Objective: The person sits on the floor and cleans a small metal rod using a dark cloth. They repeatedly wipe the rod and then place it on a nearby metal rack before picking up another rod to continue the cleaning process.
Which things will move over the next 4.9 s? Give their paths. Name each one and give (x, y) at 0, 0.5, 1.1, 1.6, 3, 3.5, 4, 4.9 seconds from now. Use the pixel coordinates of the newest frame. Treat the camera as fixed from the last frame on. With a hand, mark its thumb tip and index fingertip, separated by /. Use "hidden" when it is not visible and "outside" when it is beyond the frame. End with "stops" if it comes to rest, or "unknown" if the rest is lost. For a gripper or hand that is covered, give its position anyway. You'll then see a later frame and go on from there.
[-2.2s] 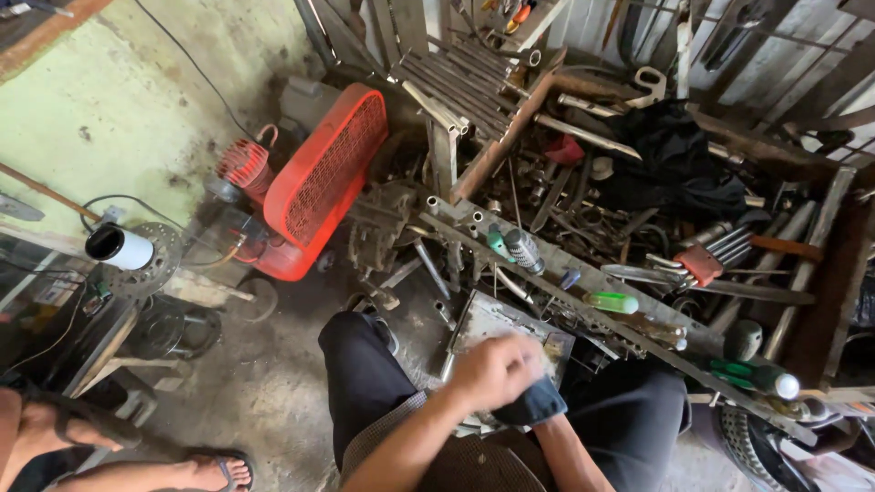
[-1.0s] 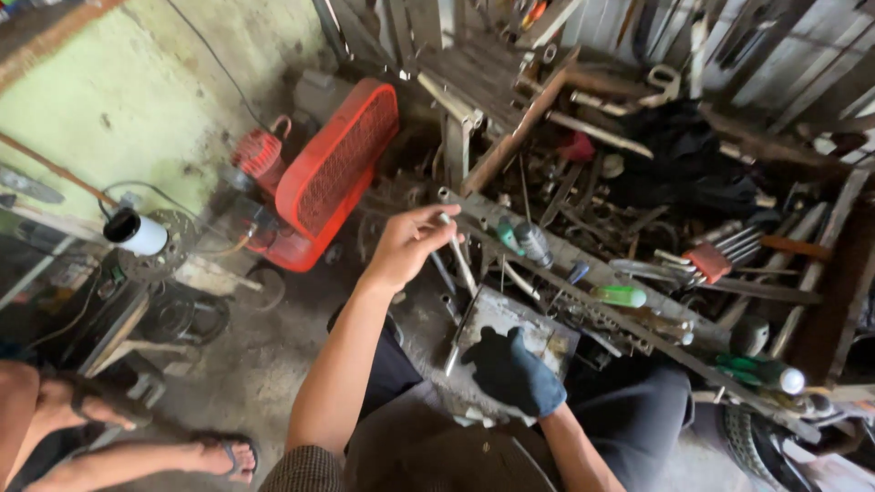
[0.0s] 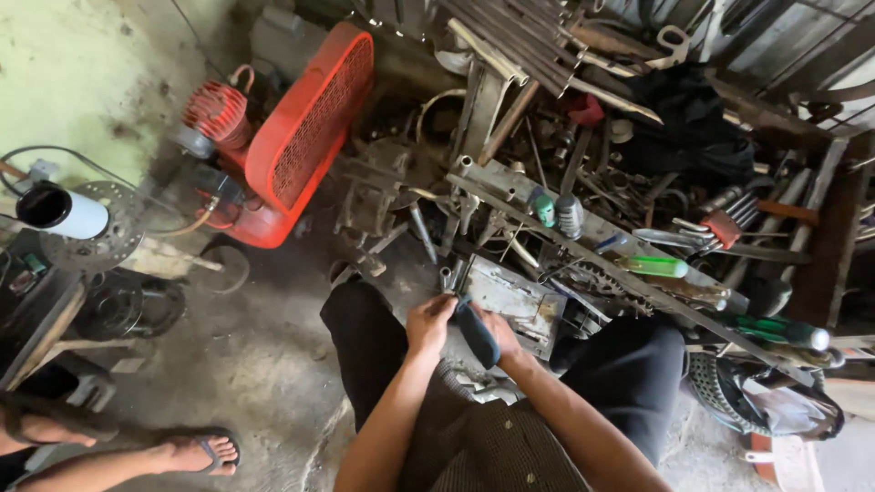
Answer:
dark blue cloth: (476, 332) (476, 344) (474, 349) (476, 348) (526, 318) (499, 342) (495, 335) (474, 348)
small metal rod: (453, 299) (452, 297) (447, 304) (452, 300) (487, 324) (476, 323) (470, 334) (468, 315)
left hand: (454, 301)/(454, 294) (456, 303)/(464, 298) (449, 301)/(451, 306) (460, 308)/(466, 304) (475, 337)/(473, 335) (462, 315)/(464, 306) (456, 310)/(462, 301) (465, 316)/(471, 307)
right hand: (468, 324)/(465, 312) (468, 333)/(465, 322) (473, 340)/(474, 332) (470, 351)/(468, 340) (564, 311)/(547, 314) (509, 337)/(498, 332) (513, 318)/(490, 322) (478, 340)/(469, 336)

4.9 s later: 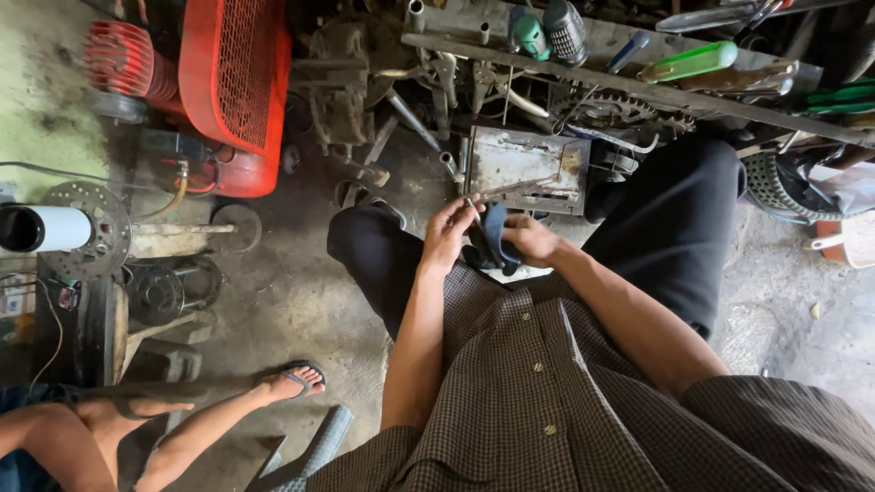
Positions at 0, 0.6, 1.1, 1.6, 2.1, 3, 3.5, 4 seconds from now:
dark blue cloth: (492, 238) (483, 225) (479, 235) (485, 240) (473, 224) (505, 206) (530, 247) (544, 243)
small metal rod: (474, 206) (455, 209) (448, 205) (452, 202) (432, 206) (471, 211) (511, 234) (521, 212)
left hand: (471, 208)/(476, 196) (466, 211)/(461, 205) (458, 206)/(461, 204) (465, 213)/(473, 206) (449, 212)/(451, 213) (471, 212)/(472, 211) (507, 232)/(501, 210) (528, 219)/(534, 206)
right hand: (493, 229)/(483, 227) (483, 231)/(476, 236) (486, 226)/(474, 230) (492, 221)/(484, 228) (478, 228)/(486, 223) (512, 193)/(499, 203) (546, 232)/(542, 228) (547, 235)/(534, 244)

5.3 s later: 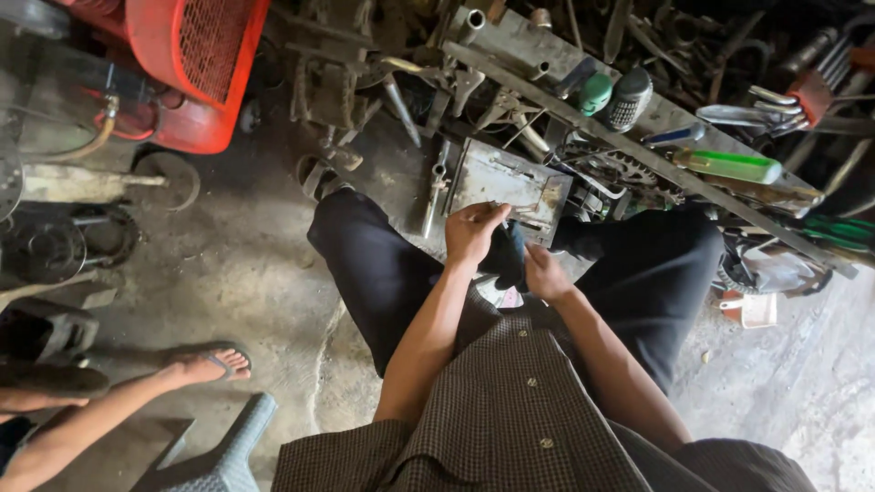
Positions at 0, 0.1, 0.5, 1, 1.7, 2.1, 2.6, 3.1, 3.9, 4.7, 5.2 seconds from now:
dark blue cloth: (506, 254) (506, 255) (496, 266) (528, 266) (516, 255) (514, 260) (513, 250) (511, 248) (518, 257) (499, 252) (503, 251)
small metal rod: (500, 220) (496, 230) (495, 225) (481, 225) (493, 227) (460, 217) (483, 220) (495, 202) (522, 265) (480, 230) (478, 215)
left hand: (509, 209)/(501, 211) (506, 208)/(496, 215) (497, 216)/(502, 216) (471, 205)/(469, 205) (491, 220)/(490, 211) (453, 206)/(453, 207) (486, 217)/(486, 210) (510, 221)/(515, 220) (528, 272)/(524, 256) (489, 229)/(482, 229) (496, 226)/(491, 220)
right hand: (521, 250)/(506, 247) (519, 252)/(512, 258) (519, 257)/(508, 267) (537, 249)/(521, 259) (518, 257)/(511, 263) (522, 264)/(510, 262) (511, 258)/(495, 255) (513, 239)/(501, 255) (513, 272)/(498, 260) (501, 250)/(491, 260) (511, 239)/(496, 256)

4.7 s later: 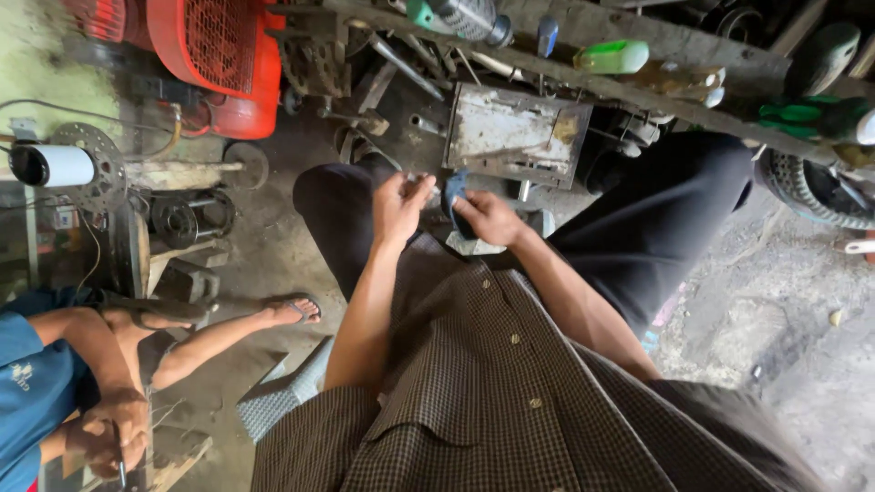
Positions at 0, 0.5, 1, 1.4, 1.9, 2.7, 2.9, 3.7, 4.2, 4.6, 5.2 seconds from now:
dark blue cloth: (457, 204) (459, 203) (470, 202) (486, 197) (482, 193) (463, 209) (475, 199) (449, 222) (440, 207) (450, 221) (459, 210)
small metal rod: (425, 184) (426, 170) (437, 178) (446, 176) (462, 181) (411, 163) (426, 183) (435, 206) (420, 196) (433, 180) (452, 162)
left hand: (432, 182)/(429, 184) (445, 179)/(443, 173) (456, 183)/(454, 174) (456, 178)/(454, 168) (465, 181)/(463, 176) (432, 175)/(438, 167) (427, 181)/(426, 173) (446, 207)/(436, 199) (432, 185)/(421, 197) (446, 185)/(446, 173) (453, 168)/(456, 162)
right hand: (454, 202)/(453, 212) (463, 190)/(455, 209) (479, 177)/(479, 209) (505, 154)/(481, 180) (476, 179)/(469, 192) (461, 197)/(469, 216) (488, 170)/(470, 182) (453, 221)/(449, 211) (449, 212)/(459, 209) (450, 210)/(444, 210) (466, 192)/(453, 197)

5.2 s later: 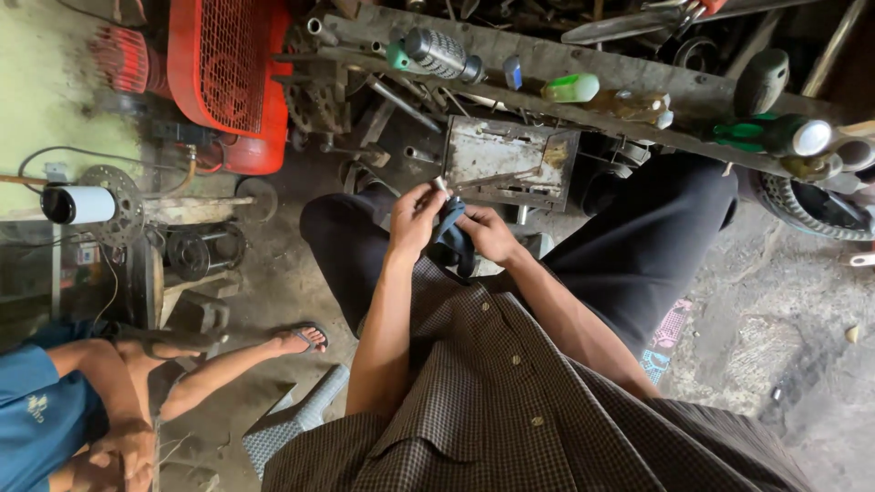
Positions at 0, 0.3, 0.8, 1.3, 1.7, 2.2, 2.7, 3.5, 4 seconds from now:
dark blue cloth: (451, 234) (447, 224) (448, 222) (450, 228) (464, 216) (472, 214) (455, 240) (454, 248) (455, 231)
small metal rod: (442, 189) (423, 185) (418, 184) (420, 175) (417, 166) (433, 222) (435, 214) (430, 210) (420, 196)
left hand: (443, 194)/(446, 188) (429, 184)/(428, 182) (424, 184)/(420, 173) (436, 197)/(427, 175) (422, 191)/(410, 172) (440, 223)/(436, 211) (447, 221)/(440, 215) (430, 212)/(433, 204) (431, 205)/(435, 198)
right hand: (457, 216)/(445, 221) (452, 214)/(444, 227) (453, 213)/(445, 226) (453, 217)/(446, 230) (468, 203)/(460, 213) (472, 207)/(461, 202) (452, 241)/(444, 236) (448, 235)/(440, 242) (458, 219)/(460, 235)

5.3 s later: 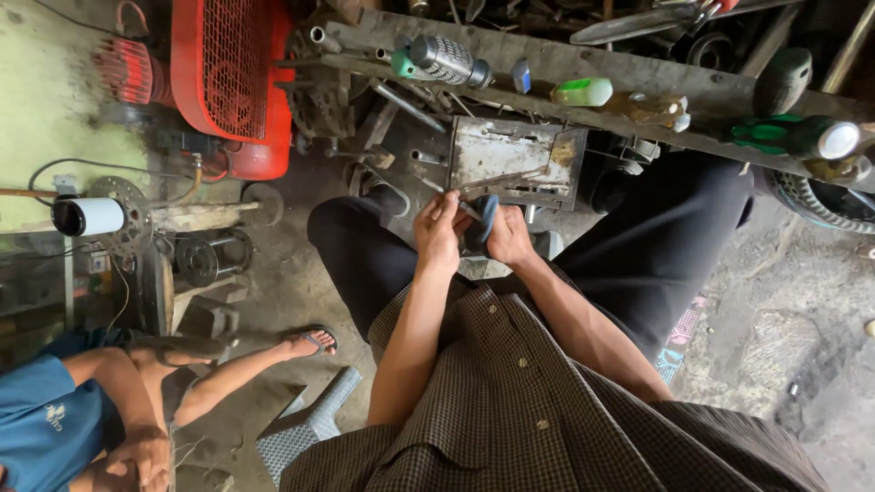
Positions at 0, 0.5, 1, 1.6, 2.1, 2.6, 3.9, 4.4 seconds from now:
dark blue cloth: (480, 223) (496, 204) (487, 208) (470, 243) (457, 233) (454, 230) (484, 206) (502, 190)
small metal rod: (450, 198) (454, 212) (465, 207) (450, 203) (416, 198) (416, 201) (476, 220) (494, 215)
left hand: (451, 195)/(456, 194) (454, 210)/(458, 201) (462, 224)/(459, 211) (454, 207)/(455, 193) (422, 195)/(422, 200) (422, 198)/(421, 197) (481, 220)/(479, 228) (491, 227)/(483, 242)
right hand: (490, 201)/(475, 217) (510, 182)/(492, 195) (491, 188)/(480, 192) (471, 221)/(458, 229) (458, 229)/(452, 241) (457, 225)/(457, 240) (485, 198)/(475, 205) (520, 162)/(494, 160)

